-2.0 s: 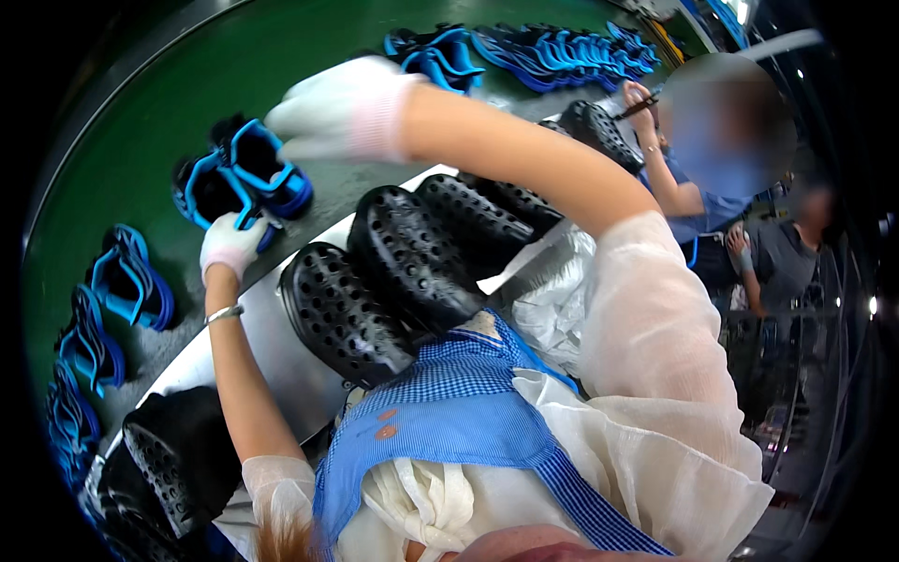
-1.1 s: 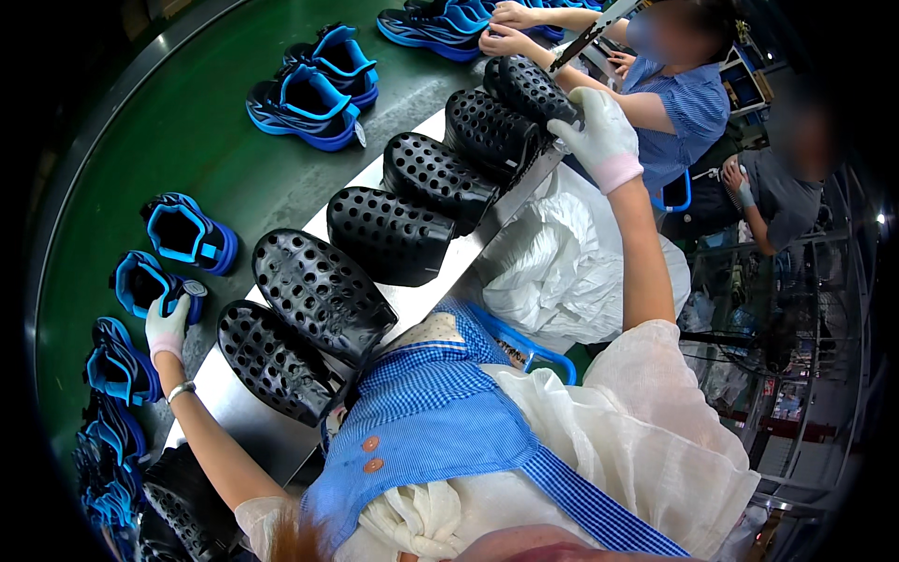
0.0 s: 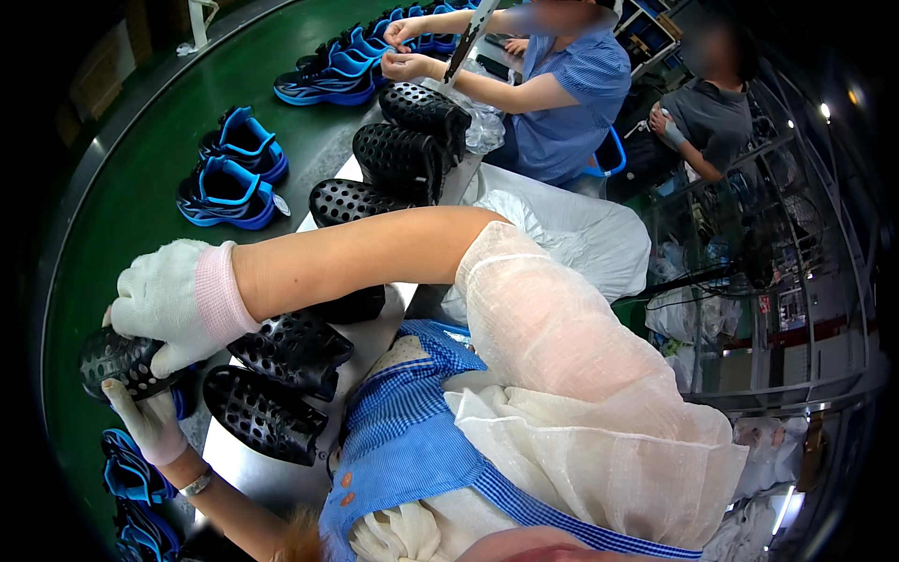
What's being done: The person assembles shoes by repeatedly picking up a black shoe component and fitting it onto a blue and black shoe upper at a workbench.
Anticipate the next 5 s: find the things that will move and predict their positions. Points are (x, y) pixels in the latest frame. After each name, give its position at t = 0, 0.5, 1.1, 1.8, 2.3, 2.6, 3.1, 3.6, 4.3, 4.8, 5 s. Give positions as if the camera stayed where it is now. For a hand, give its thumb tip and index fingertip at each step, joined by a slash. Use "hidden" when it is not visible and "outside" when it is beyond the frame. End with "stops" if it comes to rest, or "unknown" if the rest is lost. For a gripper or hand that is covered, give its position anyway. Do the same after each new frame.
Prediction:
blue and black sneaker: hidden hidden (153, 360) (146, 380) (157, 377) (150, 377) (150, 378) (133, 472) stops
blue and black sneaker: (226, 195) (226, 195) (226, 195) (226, 195) (226, 195) (226, 195) (226, 195) (226, 195) (188, 269) (176, 291) (176, 296)
black perforated shoe insert: (129, 364) (124, 360) (158, 316) (147, 364) hidden hidden hidden hidden hidden hidden hidden
black perforated shoe insert: (398, 155) (398, 155) (398, 155) (398, 155) (398, 155) (398, 155) (398, 155) (398, 155) (398, 155) (388, 161) (378, 148)
left hand: (106, 377)/(110, 331) (110, 368)/(116, 330) (180, 352)/(168, 337) (198, 363)/(190, 358) (206, 343)/(205, 352) (200, 344)/(199, 353) (178, 377)/(174, 382) (179, 321)/(165, 290) (193, 307)/(189, 302) (184, 327)/(180, 319) (187, 333)/(183, 323)
right hand: (161, 370)/(145, 324) (157, 364)/(170, 324) (176, 308)/(194, 268) (154, 361)/(160, 336) (165, 356)/(166, 351) (161, 367)/(163, 360) (197, 245)/(197, 221) (430, 136)/(420, 115) (432, 161)/(408, 142) (432, 165)/(412, 141) (423, 159)/(408, 132)

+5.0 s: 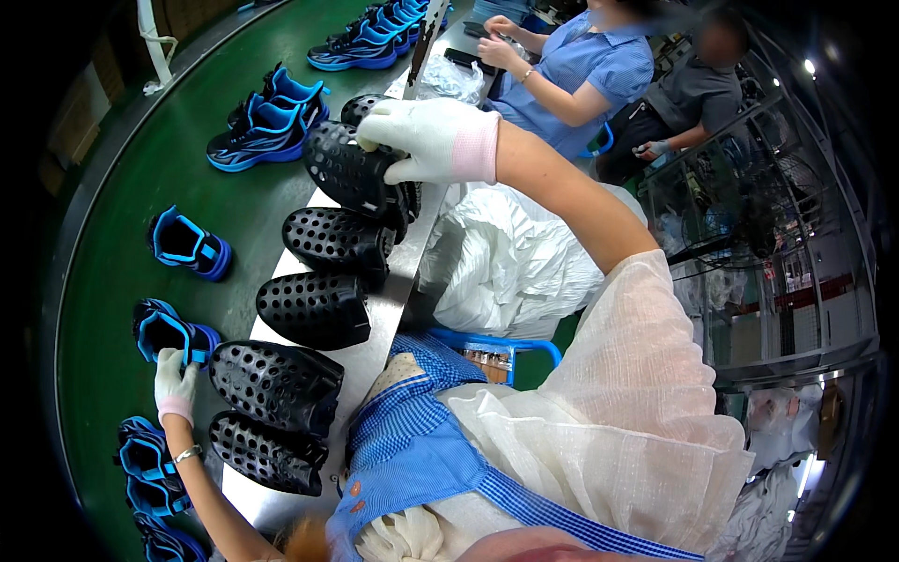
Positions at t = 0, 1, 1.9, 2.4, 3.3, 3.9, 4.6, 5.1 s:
blue and black sneaker: (174, 334) (128, 392) (153, 395) (160, 399) (157, 412) (158, 418) (153, 437) (144, 464)
black perforated shoe insert: (351, 163) (146, 434) (154, 387) hidden hidden hidden hidden hidden
black perforated shoe insert: (372, 112) (372, 112) (372, 112) (372, 112) (372, 112) (371, 133) (321, 128) (167, 384)
left hand: (191, 366)/(186, 356) (106, 442)/(108, 407) (193, 393)/(188, 386) (207, 392)/(205, 395) (202, 403)/(205, 415) (187, 424)/(183, 435) (179, 456)/(153, 440) (163, 429)/(141, 389)
right hand: (391, 173)/(372, 147) (165, 445)/(173, 400) (150, 390)/(153, 362) (169, 383)/(166, 380) (158, 409)/(159, 397) (393, 156)/(391, 117) (351, 169)/(341, 115) (188, 403)/(153, 374)

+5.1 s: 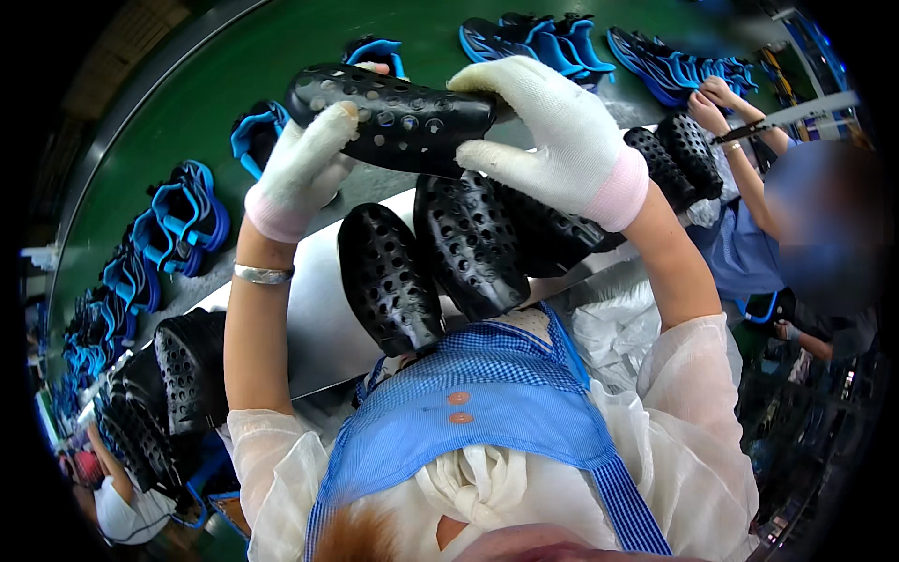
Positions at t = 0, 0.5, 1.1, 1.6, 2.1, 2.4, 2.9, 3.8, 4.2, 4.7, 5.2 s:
blue and black sneaker: (372, 59) (372, 59) (372, 104) (375, 102) (374, 108) (367, 104) (334, 130) (308, 129) (301, 131) (281, 153) (281, 153)
blue and black sneaker: (508, 48) (508, 48) (508, 48) (508, 48) (508, 48) (508, 48) (504, 71) (441, 90) stops
blue and black sneaker: (562, 48) (562, 48) (562, 48) (562, 48) (562, 48) (562, 48) (550, 60) (461, 102) stops
black perforated shoe insert: (395, 119) (434, 99) (402, 93) hidden hidden hidden hidden hidden hidden hidden hidden
black perforated shoe insert: (657, 164) (657, 164) (657, 164) (657, 164) (657, 164) (657, 164) (657, 164) (657, 164) (657, 164) (657, 164) (693, 172)
left hand: (362, 140)/(377, 91) (392, 106)/(388, 92) (410, 141)/(405, 132) (417, 154)/(405, 161) (420, 149)/(407, 151) (414, 145)/(397, 148) (370, 156)/(352, 164) (352, 152)/(338, 151) (332, 152)/(319, 123) (336, 134)/(323, 109) (345, 125)/(340, 105)
right hand: (467, 152)/(467, 93) (469, 109)/(498, 96) (409, 83)/(440, 74) (379, 110)/(388, 105) (383, 106)/(376, 99) (383, 96)/(392, 93) (545, 69)/(562, 63) (681, 160)/(677, 147) (673, 230)/(672, 200) (706, 203)/(705, 177) (710, 201)/(713, 180)

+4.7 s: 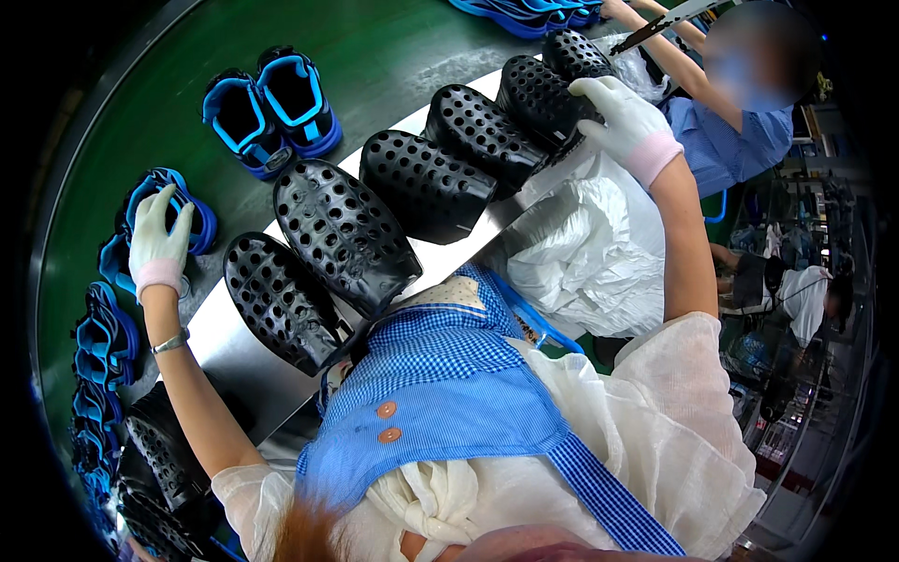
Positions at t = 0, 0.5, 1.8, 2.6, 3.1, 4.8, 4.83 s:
blue and black sneaker: (246, 125) (246, 125) (246, 125) (204, 153) (207, 155) (203, 176) (205, 171)
black perforated shoe insert: (539, 94) (546, 92) (220, 130) hidden hidden hidden hidden
left hand: (184, 205)/(168, 185) (184, 196)/(176, 178) (170, 156)/(195, 160) (261, 167)/(251, 167) (266, 170)/(258, 174) (254, 188)/(244, 193) (256, 188)/(245, 193)
right hand: (587, 119)/(579, 89) (590, 116)/(588, 91) (217, 143)/(237, 117) (220, 144)/(218, 139) (229, 135)/(221, 134) (427, 116)/(417, 109) (379, 118)/(373, 110)

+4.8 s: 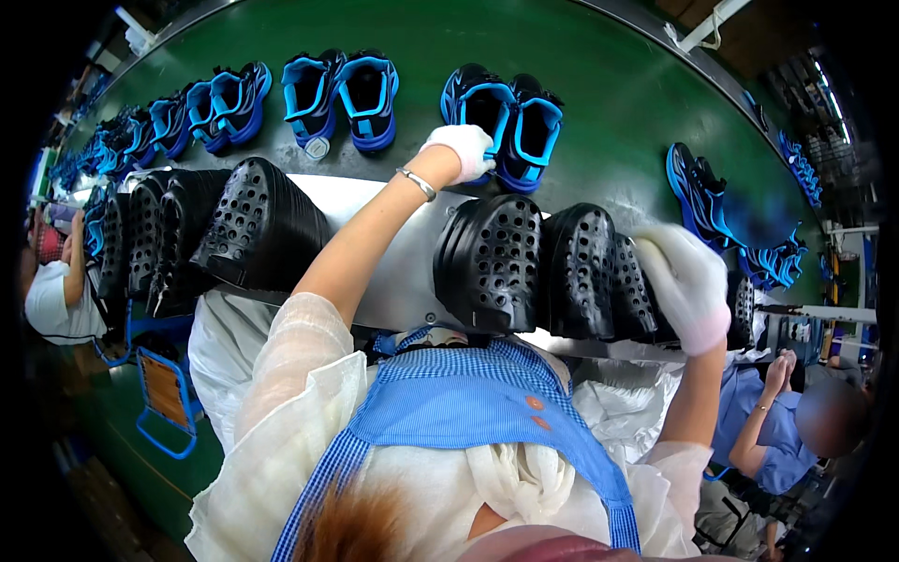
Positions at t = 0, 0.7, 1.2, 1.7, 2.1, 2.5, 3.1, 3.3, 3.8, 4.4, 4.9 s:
blue and black sneaker: (476, 114) (454, 109) (428, 101) (419, 123) (444, 101) (446, 93) (443, 102) (439, 100) (473, 113) (473, 113) (472, 91)
black perforated shoe insert: hidden hidden hidden (453, 83) (736, 296) (700, 314) (691, 293) stops
black perforated shoe insert: (500, 261) (500, 261) (500, 261) (500, 261) (500, 261) (500, 261) (500, 261) (500, 261) (500, 261) (500, 261) (477, 265)
left hand: (493, 165)/(478, 157) (472, 155)/(441, 117) (433, 140)/(404, 107) (417, 126)/(401, 105) (442, 141)/(437, 122) (465, 126)/(445, 107) (457, 136)/(441, 116) (453, 140)/(440, 129) (455, 142)/(459, 121) (413, 160)/(419, 147) (487, 108)/(480, 111)
right hand: (647, 246)/(646, 238) (470, 140)/(463, 128) (424, 117)/(417, 111) (489, 99)/(487, 94) (754, 320)/(758, 299) (700, 335)/(703, 316) (699, 335)/(705, 306) (702, 332)/(719, 302) (634, 298)/(644, 272) (477, 343)/(477, 287) (503, 353)/(510, 276)

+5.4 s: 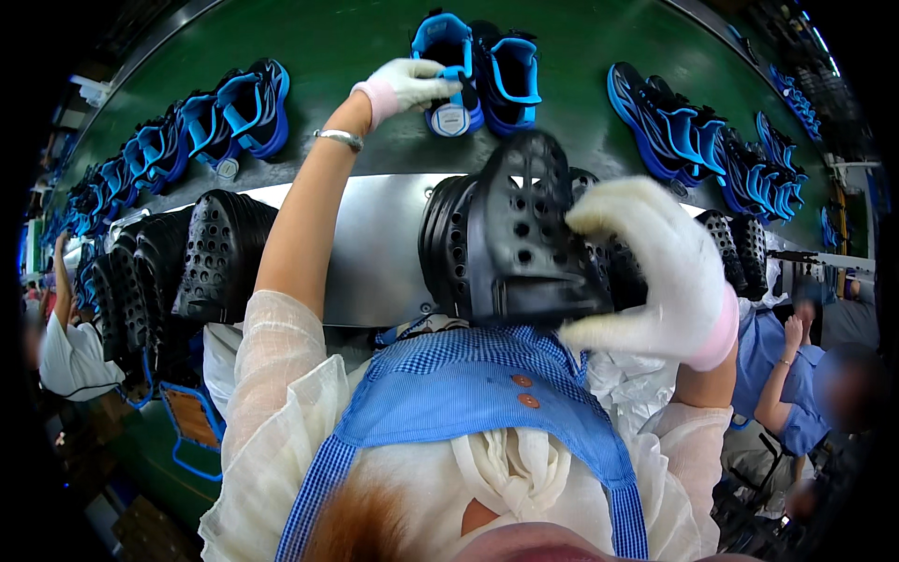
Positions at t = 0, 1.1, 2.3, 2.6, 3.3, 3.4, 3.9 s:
blue and black sneaker: (447, 70) (421, 77) (395, 82) (392, 78) (393, 89) (395, 86) (370, 72)
black perforated shoe insert: (534, 229) (415, 88) hidden hidden hidden hidden hidden
black perforated shoe insert: (557, 241) (557, 241) (557, 241) (557, 241) (557, 241) (580, 243) (611, 248)
left hand: (461, 88)/(457, 88) (398, 92)/(411, 98) (456, 137)/(441, 135) (442, 144)/(433, 153) (398, 114)/(407, 66) (402, 107)/(418, 58) (462, 110)/(455, 71)
right hand: (576, 331)/(590, 219) (444, 110)/(479, 105) (432, 92)/(428, 88) (429, 75)/(419, 71) (611, 331)/(629, 264) (605, 324)/(618, 261) (627, 336)/(649, 267)

